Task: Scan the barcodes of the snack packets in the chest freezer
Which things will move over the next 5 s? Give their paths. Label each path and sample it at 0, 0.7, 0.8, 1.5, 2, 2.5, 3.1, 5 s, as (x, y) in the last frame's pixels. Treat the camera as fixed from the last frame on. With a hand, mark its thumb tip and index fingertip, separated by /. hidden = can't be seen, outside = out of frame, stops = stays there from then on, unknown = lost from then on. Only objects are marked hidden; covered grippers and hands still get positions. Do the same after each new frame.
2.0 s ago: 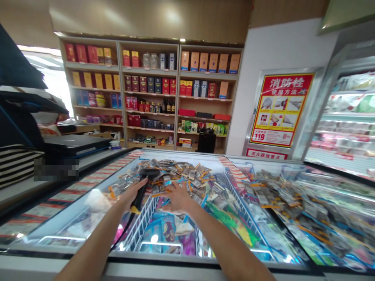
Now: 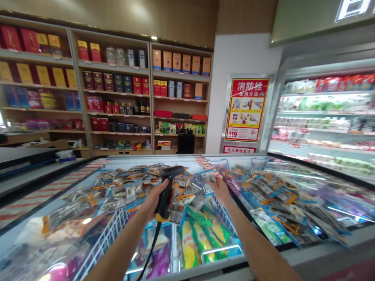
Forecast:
black and yellow barcode scanner: (166, 188) (170, 194) (170, 194) (172, 196) (173, 193) (183, 196) (185, 197) (155, 192)
blue-edged clear snack packet: (208, 180) (212, 176) (213, 176) (214, 178) (212, 180) (216, 180) (216, 183) hidden
left hand: (170, 179)/(173, 188) (176, 189)/(177, 197) (176, 190)/(177, 198) (177, 194)/(177, 201) (178, 185)/(178, 194) (190, 189)/(188, 203) (189, 190)/(192, 205) (163, 185)/(162, 193)
right hand: (211, 182)/(210, 178) (215, 180)/(214, 174) (215, 180)/(214, 175) (216, 180)/(214, 177) (214, 181)/(212, 176) (223, 178)/(219, 177) (223, 180)/(219, 182) (206, 187)/(207, 185)

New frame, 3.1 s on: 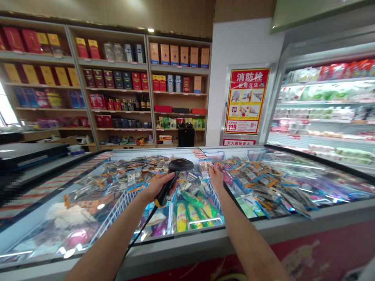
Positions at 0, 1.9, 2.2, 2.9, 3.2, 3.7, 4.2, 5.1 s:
black and yellow barcode scanner: (172, 179) (148, 176) (134, 186) (155, 182) (161, 181) (168, 179) (167, 181) (171, 177)
blue-edged clear snack packet: hidden hidden (166, 194) (192, 174) (202, 167) (204, 167) (204, 166) (205, 164)
left hand: (174, 173)/(177, 185) (155, 170)/(154, 177) (142, 179)/(141, 192) (160, 176)/(160, 186) (165, 175)/(166, 184) (172, 171)/(174, 181) (171, 174)/(173, 182) (173, 170)/(176, 179)
right hand: (211, 168)/(207, 169) (196, 173)/(198, 172) (168, 192)/(175, 186) unknown

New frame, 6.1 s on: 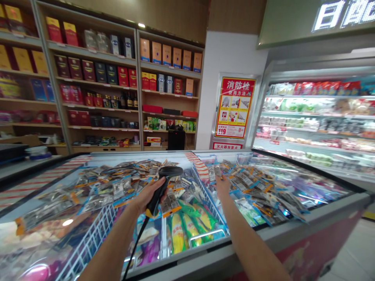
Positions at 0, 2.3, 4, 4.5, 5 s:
black and yellow barcode scanner: (161, 187) (164, 191) (157, 193) (160, 195) (146, 191)
left hand: (165, 179)/(167, 190) (169, 184)/(170, 193) (161, 187)/(161, 197) (164, 190)/(165, 199) (152, 183)/(153, 193)

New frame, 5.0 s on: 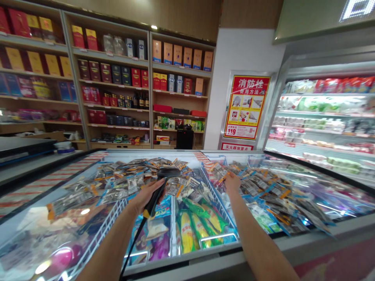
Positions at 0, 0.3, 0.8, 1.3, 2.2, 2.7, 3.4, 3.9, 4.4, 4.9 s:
black and yellow barcode scanner: (158, 188) (153, 188) (153, 188) (152, 191) (162, 190) (158, 188) (155, 186) (155, 191) (167, 197) (170, 194)
orange-edged clear snack packet: (217, 173) (236, 174) hidden hidden hidden hidden hidden hidden hidden hidden
orange-edged clear snack packet: hidden hidden hidden (184, 187) (198, 176) (223, 170) hidden hidden hidden hidden
orange-edged clear snack packet: hidden hidden hidden hidden hidden hidden hidden (176, 187) (208, 176) (204, 176)
left hand: (164, 180)/(165, 190) (160, 178)/(159, 190) (159, 178)/(159, 190) (162, 181)/(159, 191) (167, 185)/(166, 195) (162, 181)/(162, 190) (161, 177)/(162, 186) (161, 179)/(163, 188) (173, 187)/(172, 196) (176, 189)/(174, 200)
right hand: (227, 174)/(226, 172) (243, 177)/(244, 174) (199, 177)/(199, 175) (183, 182)/(187, 177) (203, 180)/(205, 172) (226, 175)/(230, 170) (201, 179)/(203, 175) (180, 188)/(184, 185) (210, 179)/(212, 176) (210, 178)/(213, 175)

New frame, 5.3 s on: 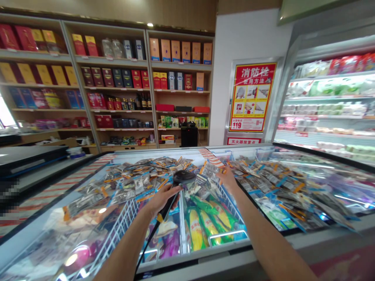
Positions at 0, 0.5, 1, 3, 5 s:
black and yellow barcode scanner: (174, 192) (177, 191) (171, 189) (175, 189) (166, 187)
orange-edged clear snack packet: (210, 171) (210, 173) (217, 168) hidden hidden
orange-edged clear snack packet: hidden hidden hidden (203, 171) (232, 166)
left hand: (181, 187)/(179, 196) (183, 189)/(182, 197) (178, 185)/(176, 192) (181, 186)/(180, 196) (172, 179)/(171, 190)
right hand: (217, 173)/(220, 170) (215, 173)/(219, 168) (226, 167)/(228, 164) (210, 175)/(208, 171) (234, 165)/(233, 164)

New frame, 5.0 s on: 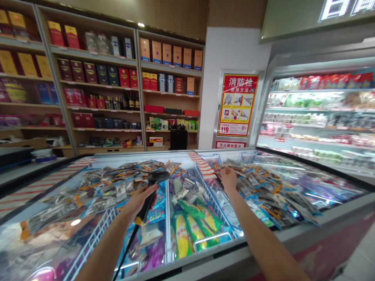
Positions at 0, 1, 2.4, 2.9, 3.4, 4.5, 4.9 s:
black and yellow barcode scanner: (151, 194) (150, 193) (151, 194) (151, 192) (155, 194) (161, 196) (160, 196)
orange-edged clear snack packet: hidden (182, 173) (220, 168) hidden hidden hidden hidden
blue-edged clear snack packet: hidden hidden hidden (174, 168) (181, 170) (196, 175) (194, 174)
left hand: (158, 185)/(157, 196) (158, 184)/(156, 192) (159, 185)/(159, 196) (158, 184)/(156, 193) (164, 188)/(161, 198) (168, 192)/(166, 199) (167, 190)/(165, 197)
right hand: (221, 169)/(220, 167) (192, 169)/(190, 172) (224, 165)/(225, 163) (177, 167)/(176, 170) unknown

